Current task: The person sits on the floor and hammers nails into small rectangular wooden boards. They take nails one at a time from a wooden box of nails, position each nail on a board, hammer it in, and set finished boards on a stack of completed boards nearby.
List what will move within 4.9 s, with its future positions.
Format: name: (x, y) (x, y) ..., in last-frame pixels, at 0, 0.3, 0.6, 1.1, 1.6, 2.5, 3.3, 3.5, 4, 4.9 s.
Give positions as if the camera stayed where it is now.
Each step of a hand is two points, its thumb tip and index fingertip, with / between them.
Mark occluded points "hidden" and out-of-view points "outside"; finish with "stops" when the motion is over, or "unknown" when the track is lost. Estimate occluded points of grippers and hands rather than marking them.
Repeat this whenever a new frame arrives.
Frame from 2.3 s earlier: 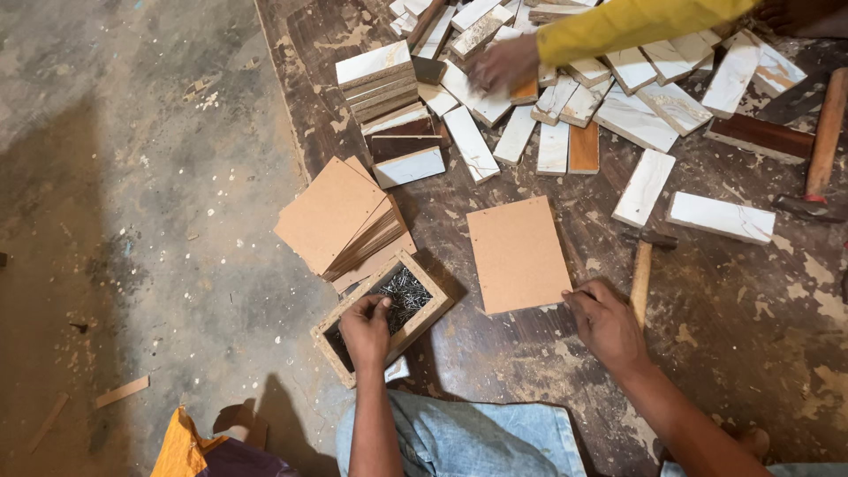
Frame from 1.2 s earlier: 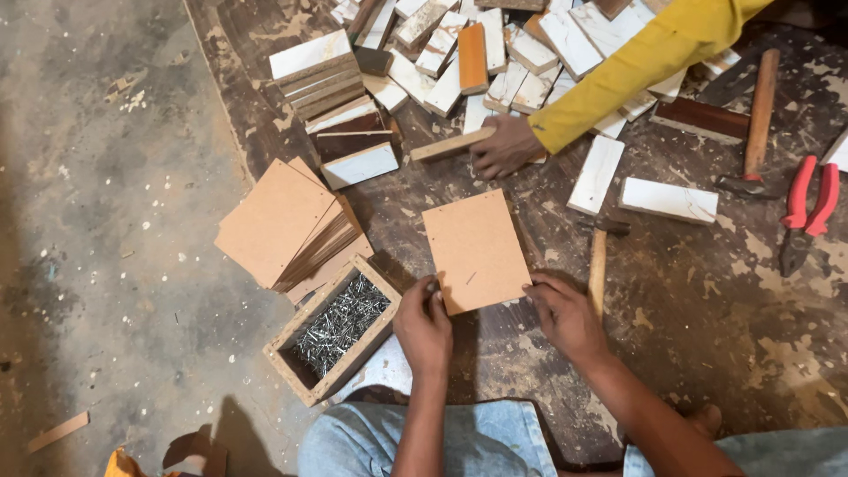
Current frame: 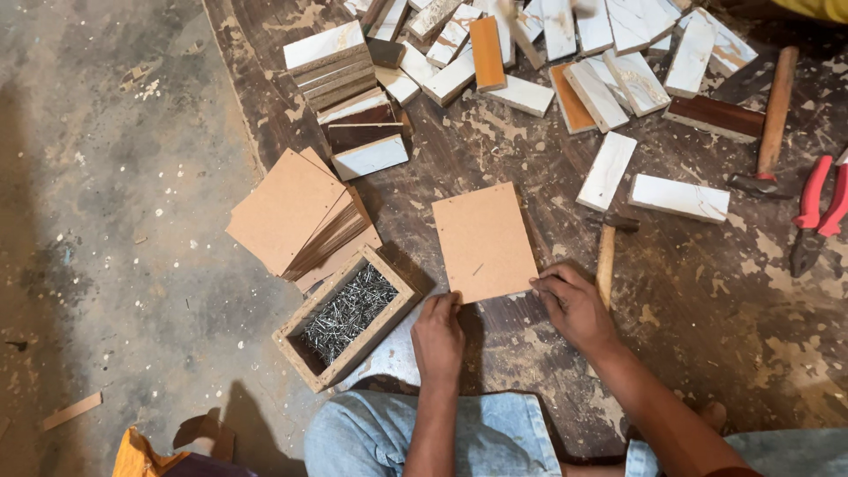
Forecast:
small hammer with light wooden handle: (606, 265) (606, 265) (606, 265) (606, 265) (606, 265) (562, 321) (585, 260) stops
left hand: (451, 304)/(457, 294) (450, 305)/(455, 294) (465, 297)/(471, 284) (523, 289)/(528, 282) (522, 288)/(527, 279) (528, 288)/(517, 254) (528, 290)/(521, 263) (484, 298)/(486, 280) (460, 304)/(464, 294) (509, 300)/(514, 285)
right hand: (538, 296)/(532, 285) (539, 294)/(531, 282) (538, 293)/(532, 281) (542, 292)/(538, 284) (591, 288)/(615, 264) (587, 366)/(590, 370) (542, 294)/(538, 277) (542, 291)/(538, 278) (539, 291)/(534, 279) (581, 282)/(608, 256)

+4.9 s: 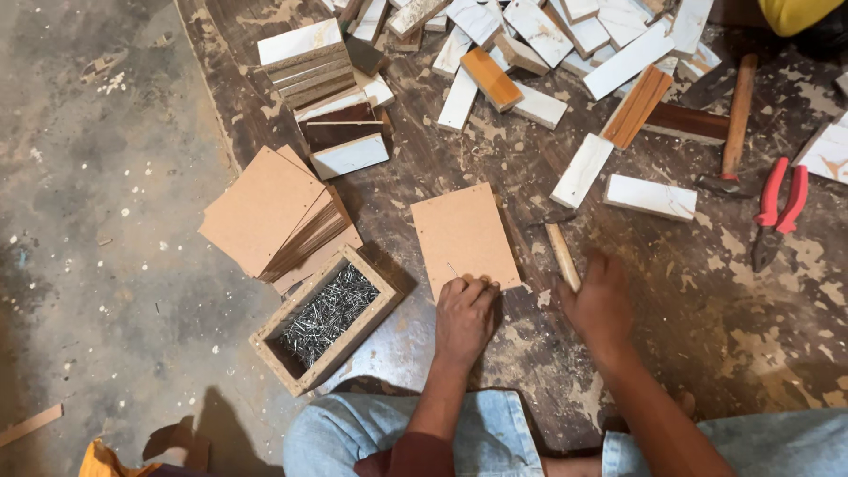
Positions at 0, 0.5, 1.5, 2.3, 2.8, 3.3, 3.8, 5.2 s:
small hammer with light wooden handle: (564, 262) (560, 323) (548, 308) (540, 313) (534, 307) (507, 330) (521, 321) (534, 289)
left hand: (490, 299)/(495, 284) (492, 296)/(494, 286) (493, 296)/(495, 288) (435, 287)/(434, 272) (456, 297)/(461, 288) (457, 296)/(445, 268) (455, 303)/(444, 282) (455, 304)/(439, 278)
right hand: (559, 279)/(585, 253) (578, 369)/(582, 361) (558, 342)/(567, 342) (553, 365)/(553, 348) (555, 366)/(545, 357) (537, 374)/(542, 370) (547, 369)/(549, 358) (555, 338)/(552, 339)

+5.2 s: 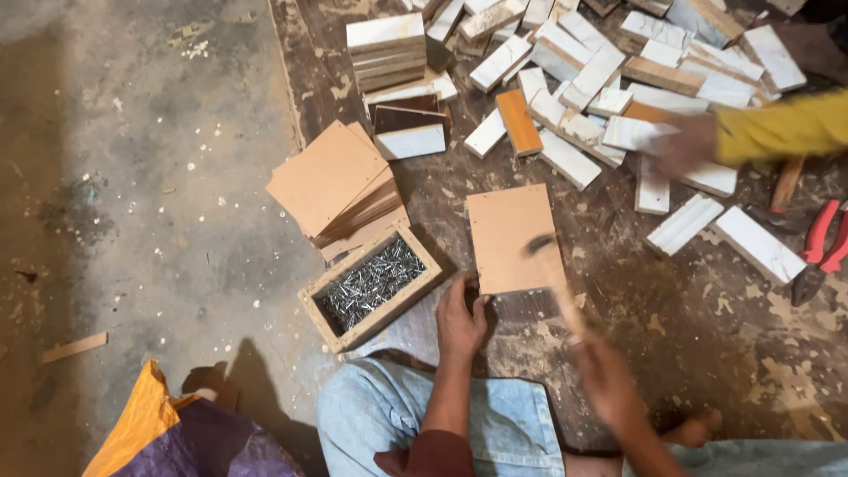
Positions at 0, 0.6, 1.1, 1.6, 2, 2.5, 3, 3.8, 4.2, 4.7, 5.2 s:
small hammer with light wooden handle: (562, 294) (600, 268) stops
tan rectangular board: (514, 238) (606, 342) (604, 261) (532, 249) (525, 250) stops
white laminated wood block with gold veins: hidden (502, 206) (508, 262) (522, 307) (518, 304) (526, 306) stops
left hand: (484, 296)/(472, 269) (531, 279)/(540, 240) (484, 277)/(484, 257) (496, 317)/(496, 299) (484, 310)/(482, 295) (482, 306)/(480, 291) (479, 309)/(480, 302) (480, 311)/(481, 300) (379, 268)/(370, 267) (359, 269)/(362, 263) (357, 274)/(357, 268)
right hand: (577, 344)/(572, 346) (656, 321)/(653, 305) (645, 306)/(636, 291) (560, 300)/(568, 266) (557, 308)/(554, 277) (567, 306)/(558, 280) (569, 304)/(563, 291) stops

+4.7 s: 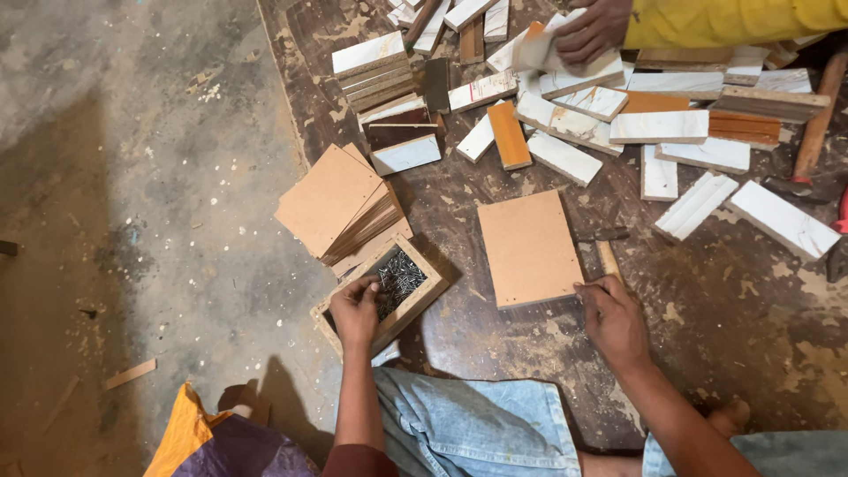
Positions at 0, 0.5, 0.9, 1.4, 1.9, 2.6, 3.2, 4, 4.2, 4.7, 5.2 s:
small hammer with light wooden handle: (608, 260) (608, 260) (608, 260) (608, 260) (608, 260) (608, 260) (641, 325) (613, 331) (610, 341) (627, 342) (630, 328)
left hand: (374, 281)/(377, 275) (372, 286)/(373, 280) (372, 287)/(372, 279) (507, 288)/(515, 267) (545, 284)/(556, 268) (562, 292)/(568, 281) (564, 293)/(562, 268) (567, 290)/(562, 260) (559, 297)/(558, 259) (555, 299)/(558, 257) (529, 292)/(533, 274)
right hand: (586, 293)/(578, 287) (585, 294)/(577, 284) (584, 297)/(576, 285) (580, 298)/(571, 287) (579, 300)/(571, 289) (590, 297)/(593, 271) (628, 362)/(619, 363) (622, 380)/(634, 369) (618, 389)/(629, 388) (626, 383)/(639, 372) (630, 368)/(627, 384)

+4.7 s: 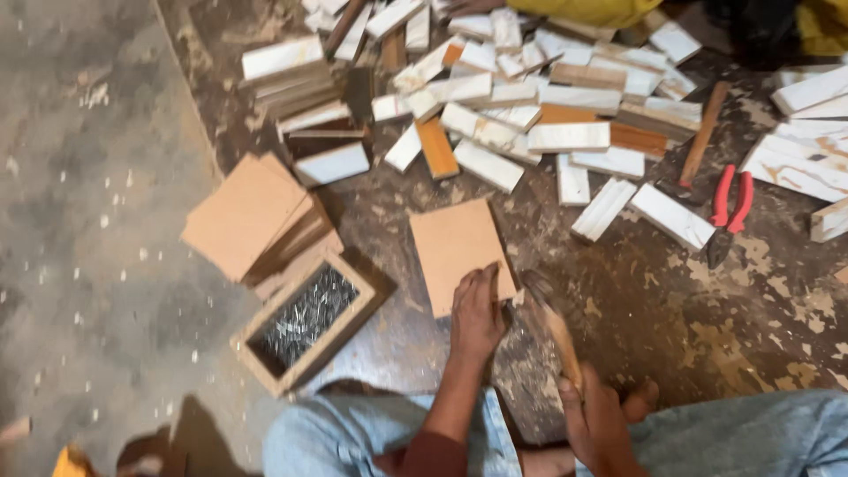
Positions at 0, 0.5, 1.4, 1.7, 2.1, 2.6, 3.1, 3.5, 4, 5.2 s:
small hammer with light wooden handle: (560, 338) (562, 325) (538, 326) (509, 336) (501, 333) (496, 340) (505, 337) (509, 333) (508, 331) (565, 280)
tan rectangular board: (461, 254) (464, 254) (470, 254) (470, 254) (470, 254) (471, 253) (473, 253) (473, 254) (475, 253) (481, 256)
left hand: (493, 303)/(493, 262) (468, 299)/(471, 281) (438, 310)/(444, 300) (446, 310)/(450, 301) (446, 310)/(441, 285) (447, 312)/(438, 284) (447, 313)/(445, 298) (445, 314)/(443, 296) (446, 314)/(440, 293) (456, 303)/(457, 288)
right hand: (562, 377)/(572, 365) (564, 362)/(563, 377) (549, 369)/(550, 374) (533, 377)/(532, 370) (533, 385)/(535, 360) (529, 389)/(533, 369) (539, 384)/(538, 368) (538, 383)/(537, 372) (540, 386)/(540, 372) (553, 320)/(563, 278)

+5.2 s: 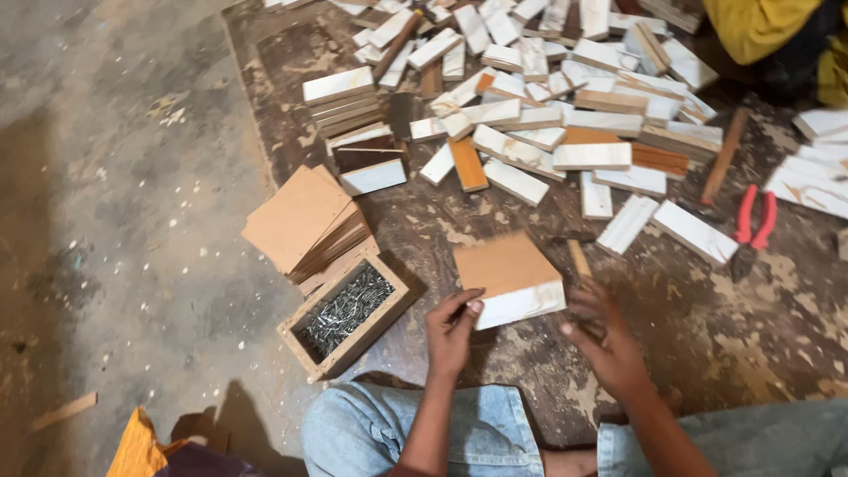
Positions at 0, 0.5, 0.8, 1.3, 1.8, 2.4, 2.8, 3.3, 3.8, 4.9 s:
tan rectangular board: (505, 262) (510, 277) (514, 287) hidden hidden hidden hidden (522, 320) hidden hidden
white laminated wood block with gold veins: (519, 305) (525, 327) (582, 293) (494, 303) (501, 297) stops
white laminated wood block: hidden (520, 352) (465, 317) (479, 316) (494, 314) (494, 314) (494, 314) (494, 314) hidden (426, 309)
white-faced chipboard block: hidden hidden hidden hidden hidden hidden hidden (438, 432) (575, 350) hidden
purple and orange sack: (177, 470) (177, 470) (177, 470) (177, 470) (177, 470) outside outside outside outside hidden
left hand: (480, 304)/(481, 291) (468, 334)/(458, 303) (478, 360)/(462, 306) (475, 331)/(465, 288) (322, 442)/(318, 434) outside outside outside/(411, 450) (536, 350)/(513, 307) (488, 324)/(500, 271)
right hand: (573, 325)/(584, 284) (577, 326)/(570, 297) (597, 313)/(575, 302) (606, 249)/(612, 238) (520, 270)/(520, 250) outside outside (476, 391)/(462, 372) (579, 352)/(582, 310) (505, 325)/(513, 287)

